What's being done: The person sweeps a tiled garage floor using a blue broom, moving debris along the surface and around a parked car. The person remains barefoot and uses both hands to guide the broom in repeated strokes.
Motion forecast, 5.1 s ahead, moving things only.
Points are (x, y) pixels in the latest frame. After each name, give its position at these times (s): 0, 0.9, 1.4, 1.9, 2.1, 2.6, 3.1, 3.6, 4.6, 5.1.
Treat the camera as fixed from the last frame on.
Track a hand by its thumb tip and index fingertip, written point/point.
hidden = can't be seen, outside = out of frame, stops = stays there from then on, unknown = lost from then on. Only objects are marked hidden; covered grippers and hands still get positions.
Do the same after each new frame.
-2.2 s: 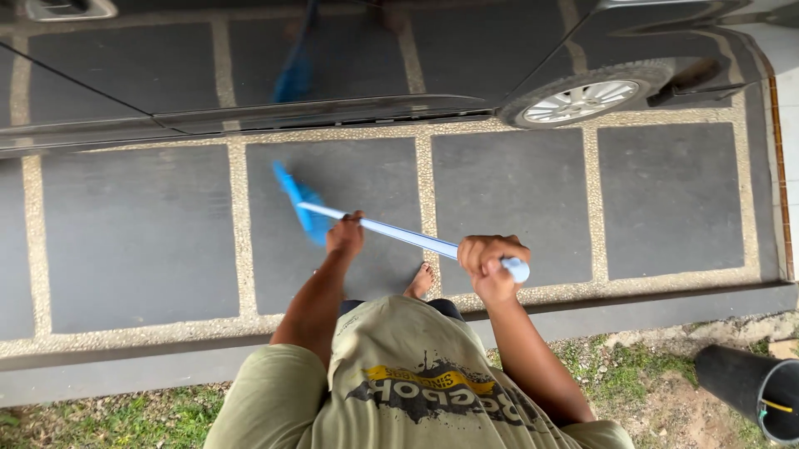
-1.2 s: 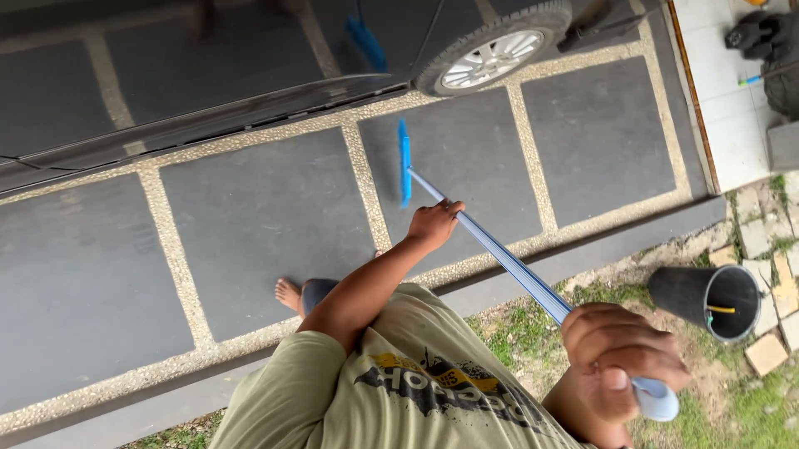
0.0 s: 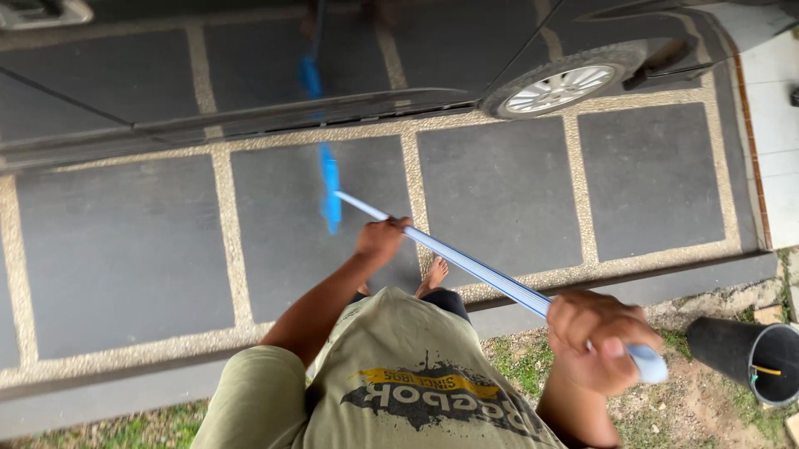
blue broom: (415, 234) (492, 221) (392, 225) (497, 220) (576, 220) (531, 206) (372, 227) (431, 216) (322, 233) (240, 252)
left hand: (402, 235)/(404, 225) (468, 228)/(469, 220) (377, 230)/(375, 220) (479, 224)/(479, 217) (549, 227)/(551, 221) (502, 215)/(505, 209) (353, 228)/(352, 219) (422, 220)/(428, 203) (339, 229)/(343, 216) (251, 247)/(249, 241)
right hand: (604, 342)/(591, 350) (627, 238)/(628, 255) (564, 222)/(562, 237) (790, 316)/(763, 333) outside (705, 223)/(704, 238) (514, 231)/(517, 238) (638, 244)/(656, 245) (383, 242)/(397, 247) (342, 241)/(348, 250)

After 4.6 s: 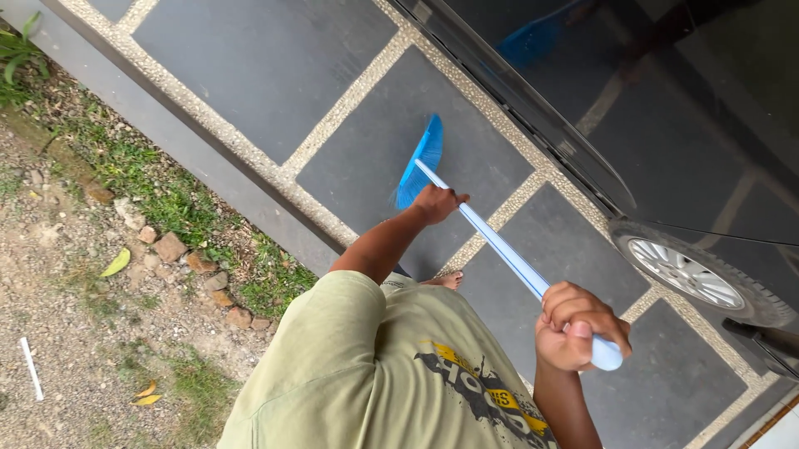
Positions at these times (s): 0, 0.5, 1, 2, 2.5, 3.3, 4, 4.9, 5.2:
blue broom: (468, 212) (391, 153) (495, 236) (534, 286) (447, 215) (606, 383) (502, 287) (654, 410) (689, 413)
left hand: (454, 205)/(466, 198) (380, 145)/(383, 138) (465, 224)/(483, 217) (497, 258)/(506, 252) (421, 193)/(427, 181) (582, 360)/(587, 356) (468, 257)/(472, 254) (594, 358)/(614, 355) (636, 366)/(652, 368)
right hand: (582, 319)/(574, 326) (507, 255)/(502, 263) outside (683, 443)/(686, 448) (595, 352)/(591, 361) outside (669, 437)/(667, 444) outside outside

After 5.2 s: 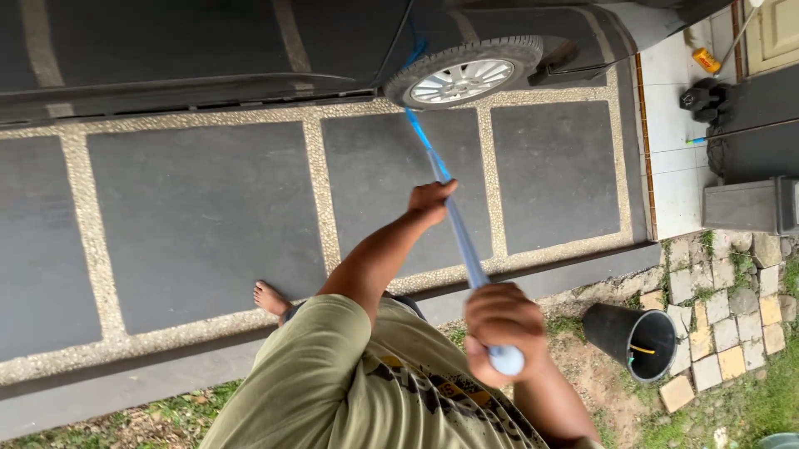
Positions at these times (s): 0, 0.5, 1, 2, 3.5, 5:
blue broom: (452, 210) (361, 202) (180, 223) (534, 227) (333, 255) (471, 193)
left hand: (443, 199)/(452, 189) (350, 205)/(350, 195) (191, 218)/(186, 212) (522, 227)/(529, 223) (333, 256)/(329, 244) (450, 202)/(448, 191)
right hand: (469, 335)/(487, 347) (486, 248)/(489, 253) (323, 228)/(327, 227) (602, 315)/(583, 328) (527, 306)/(528, 324) (619, 223)/(620, 225)

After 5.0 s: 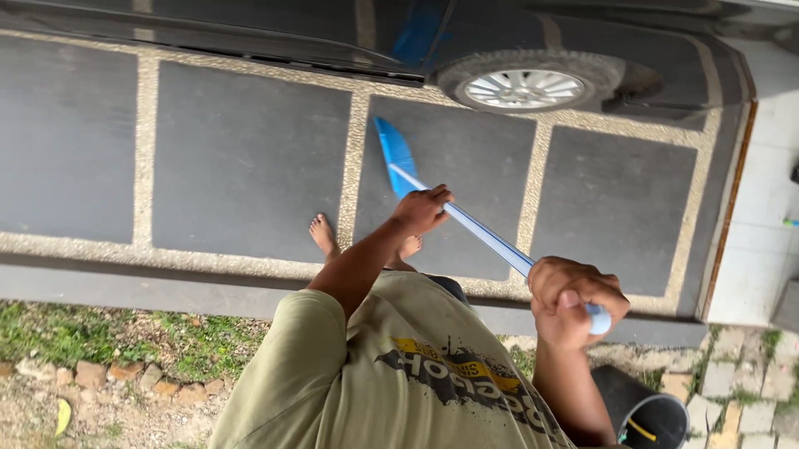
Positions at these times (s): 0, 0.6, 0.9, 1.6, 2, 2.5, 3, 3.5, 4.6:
blue broom: (453, 211) (266, 184) (304, 188) (471, 221) (402, 214) (266, 222) (288, 225) (532, 269) (291, 227)
left hand: (447, 213)/(448, 201) (268, 185)/(271, 172) (321, 190)/(324, 177) (484, 223)/(488, 209) (408, 210)/(407, 198) (271, 214)/(276, 209) (302, 224)/(305, 211) (540, 259)/(538, 250) (291, 216)/(296, 207)
right hand: (569, 295)/(571, 298) (405, 207)/(408, 224) (514, 229)/(505, 244) (612, 247)/(620, 248) (534, 223)/(536, 222) (361, 250)/(361, 251) (487, 291)/(487, 305) (683, 433)/(703, 437) (393, 272)/(396, 276)

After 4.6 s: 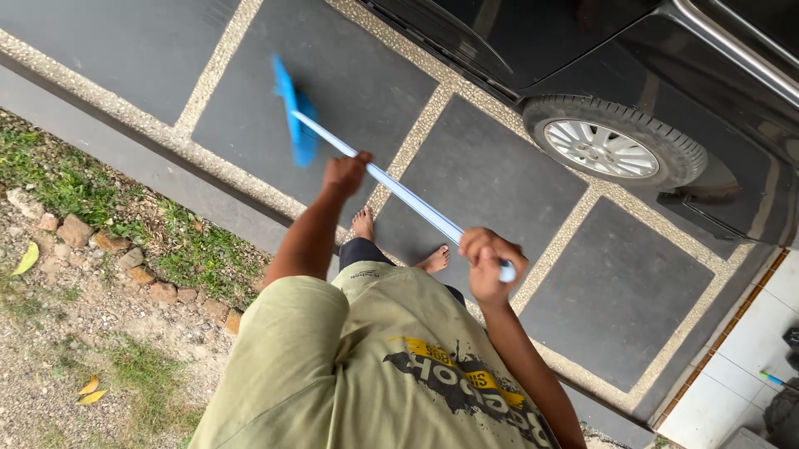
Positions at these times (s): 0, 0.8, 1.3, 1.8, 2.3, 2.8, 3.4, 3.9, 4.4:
blue broom: (376, 172) (575, 280) (636, 357) (554, 298) (410, 206) (370, 177) (600, 321) (544, 276) (410, 198)
left hand: (359, 165)/(367, 160) (554, 276)/(559, 267) (604, 344)/(615, 349) (526, 292)/(528, 283) (394, 207)/(395, 191) (363, 174)/(362, 160) (573, 310)/(574, 304) (523, 268)/(525, 260) (401, 197)/(398, 188)
right hand: (487, 250)/(487, 255) outside (673, 431)/(655, 438) (674, 445)/outside (533, 301)/(533, 305) (572, 312)/(563, 324) outside (695, 404)/(707, 408) (540, 277)/(548, 280)

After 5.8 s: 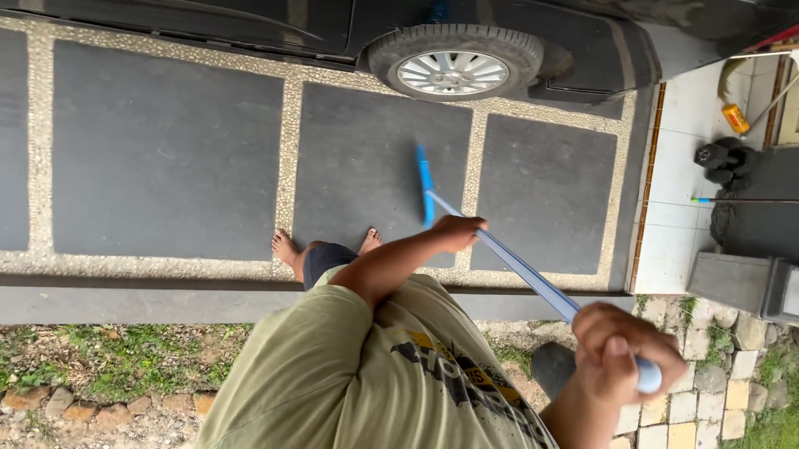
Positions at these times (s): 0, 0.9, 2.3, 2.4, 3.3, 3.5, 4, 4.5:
blue broom: (486, 238) (237, 199) (527, 269) (556, 275) (397, 218) (331, 214) (260, 221) (393, 206)
left hand: (478, 239)/(482, 232) (254, 198)/(259, 189) (519, 271)/(518, 261) (542, 274)/(544, 267) (392, 222)/(395, 210) (332, 217)/(332, 203) (276, 215)/(270, 207) (400, 208)/(401, 190)
right hand: (616, 342)/(625, 345) (338, 234)/(341, 235) outside/(722, 448) (742, 442)/(725, 439) (535, 262)/(534, 272) (456, 244)/(453, 250) (417, 237)/(421, 243) (553, 260)/(568, 247)

